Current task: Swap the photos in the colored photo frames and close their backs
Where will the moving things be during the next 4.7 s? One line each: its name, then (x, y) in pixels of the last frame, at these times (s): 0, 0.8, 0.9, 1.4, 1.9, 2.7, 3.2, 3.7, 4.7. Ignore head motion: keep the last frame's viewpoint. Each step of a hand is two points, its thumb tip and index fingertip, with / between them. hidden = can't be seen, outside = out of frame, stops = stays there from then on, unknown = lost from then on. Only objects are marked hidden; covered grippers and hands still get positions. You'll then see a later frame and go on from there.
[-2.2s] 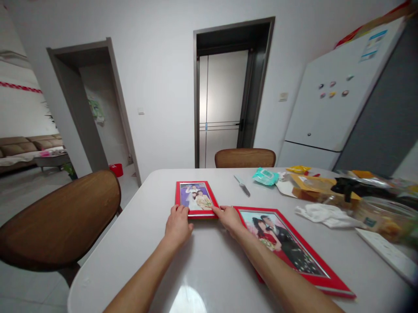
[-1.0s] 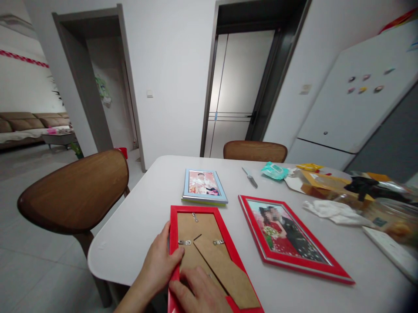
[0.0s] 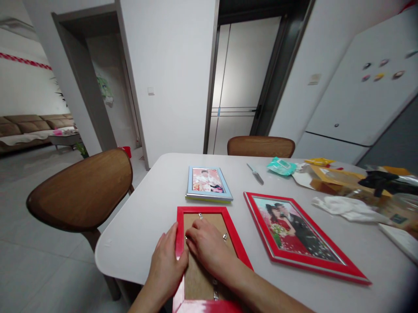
red picture frame: (209, 259) (208, 259) (208, 258) (211, 256) (217, 255) (230, 250) (228, 248) (223, 255) (221, 253)
red frame's brown backing board: (208, 254) (208, 254) (208, 254) (209, 253) (167, 238) (148, 247) stops
purple wedding photo with cream card: hidden hidden hidden hidden (218, 254) (230, 248) (205, 240) (185, 253) (213, 242)
left hand: (183, 245)/(181, 223) (184, 247)/(182, 223) (183, 246)/(182, 222) (188, 245)/(183, 227) (152, 223)/(151, 228) (190, 260)/(192, 237) (210, 229)/(199, 195) (162, 249)/(161, 225) (202, 252)/(190, 224)
right hand: (189, 240)/(189, 245) (226, 288)/(208, 276) (221, 291)/(210, 282) (222, 259)/(211, 241) (232, 233)/(229, 219) (250, 224)/(250, 208) (243, 224)/(242, 203) (245, 239)/(238, 226) (230, 229)/(228, 213)

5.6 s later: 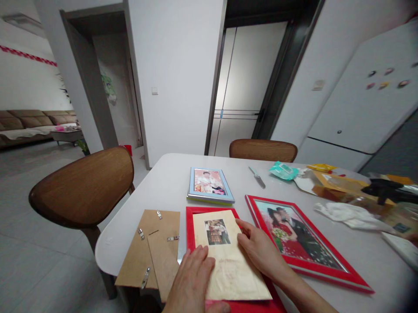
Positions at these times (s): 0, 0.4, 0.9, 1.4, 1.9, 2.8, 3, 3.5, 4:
red frame's brown backing board: (153, 247) (153, 247) (152, 244) (169, 234) (225, 250) (217, 246) stops
left hand: (222, 309)/(217, 263) (206, 312)/(206, 261) (139, 279)/(145, 251) (160, 264)/(157, 238) (225, 295)/(224, 269) outside/(211, 295) outside/(211, 296) (210, 312)/(208, 293) outside/(208, 296)
right hand: (239, 233)/(228, 219) (234, 237)/(228, 226) (157, 288)/(154, 255) (189, 269)/(175, 246) (259, 294)/(244, 268) (239, 240)/(230, 233) (238, 244)/(231, 237) (222, 281)/(216, 280) (227, 268)/(210, 266)

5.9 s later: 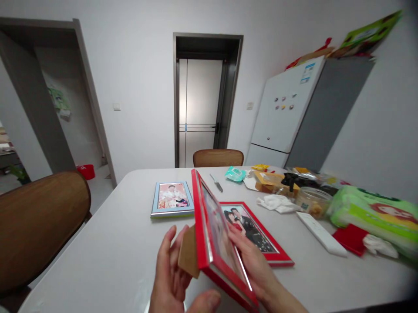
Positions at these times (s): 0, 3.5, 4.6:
red picture frame: (219, 237) (245, 229) (245, 229)
purple wedding photo with cream card: (221, 235) (244, 227) (244, 227)
light blue picture frame: (173, 197) (173, 197) (157, 218)
left hand: (208, 284)/(174, 231) (193, 251)/(193, 238) (151, 217)/(148, 214)
right hand: (227, 231)/(219, 222) (284, 195)/(280, 194) (177, 218)/(178, 212)

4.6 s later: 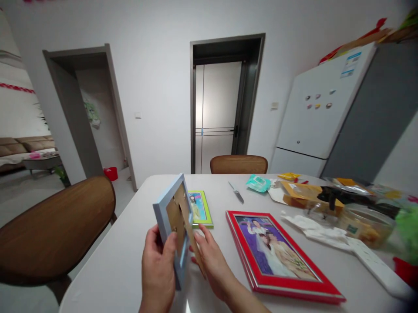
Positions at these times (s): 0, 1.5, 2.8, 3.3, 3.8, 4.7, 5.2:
light blue picture frame: (176, 226) (192, 286) (187, 282) (185, 285) (187, 281) (189, 275) (186, 267)
blue frame's brown backing board: (181, 226) (186, 277) (186, 277) (186, 277) (183, 273) (119, 278) (104, 269)
pink portrait photo with cream card: (197, 203) (197, 203) (197, 203) (197, 203) (197, 203) (197, 203) (196, 264)
left hand: (174, 231)/(171, 226) outside outside outside unknown
right hand: (197, 232)/(197, 223) (211, 263)/(206, 260) (170, 274)/(170, 275) (184, 241)/(182, 241) (198, 297)/(191, 272) (217, 270)/(215, 247) (207, 249)/(214, 228)

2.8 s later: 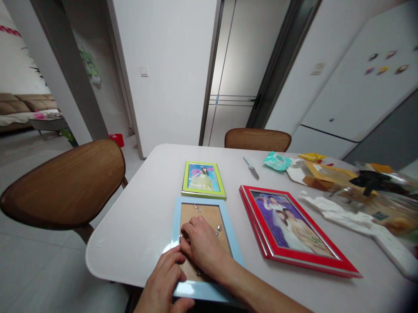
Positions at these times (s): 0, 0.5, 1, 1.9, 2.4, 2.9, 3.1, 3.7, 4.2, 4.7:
light blue picture frame: (206, 246) (203, 248) (204, 245) (206, 240) (216, 240) (214, 241) (213, 242) (205, 246) stops
blue frame's brown backing board: (206, 239) (206, 239) (205, 240) (139, 240) (128, 243) stops
pink portrait photo with cream card: (215, 174) (215, 174) (215, 174) (215, 174) (211, 230) (172, 238) (173, 243) (173, 232) (215, 245) (211, 241)
right hand: (185, 236)/(184, 237) (198, 209)/(194, 208) (214, 258)/(205, 237) (231, 236)/(229, 216) (233, 221)/(235, 200) (234, 234)/(233, 216) (233, 235)/(230, 220) (192, 226)/(196, 201) (227, 225)/(222, 211) (221, 223)/(216, 212)

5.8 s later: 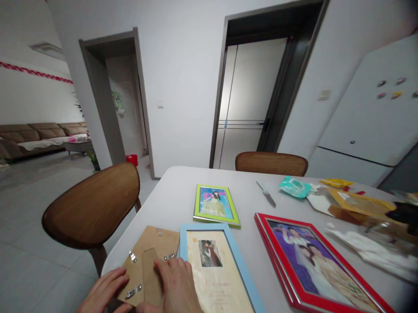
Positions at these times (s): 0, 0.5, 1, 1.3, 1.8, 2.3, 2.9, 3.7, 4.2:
light blue picture frame: (216, 274) (216, 274) (216, 274) (219, 273) (217, 272) (213, 268) (210, 267) (217, 274) (311, 248)
blue frame's brown backing board: (149, 268) (185, 271) (215, 274) (215, 267) (215, 267) (215, 267) (215, 267) (216, 271) (255, 236)
pink portrait photo with cream card: (215, 272) hidden hidden hidden hidden hidden hidden hidden (273, 246)

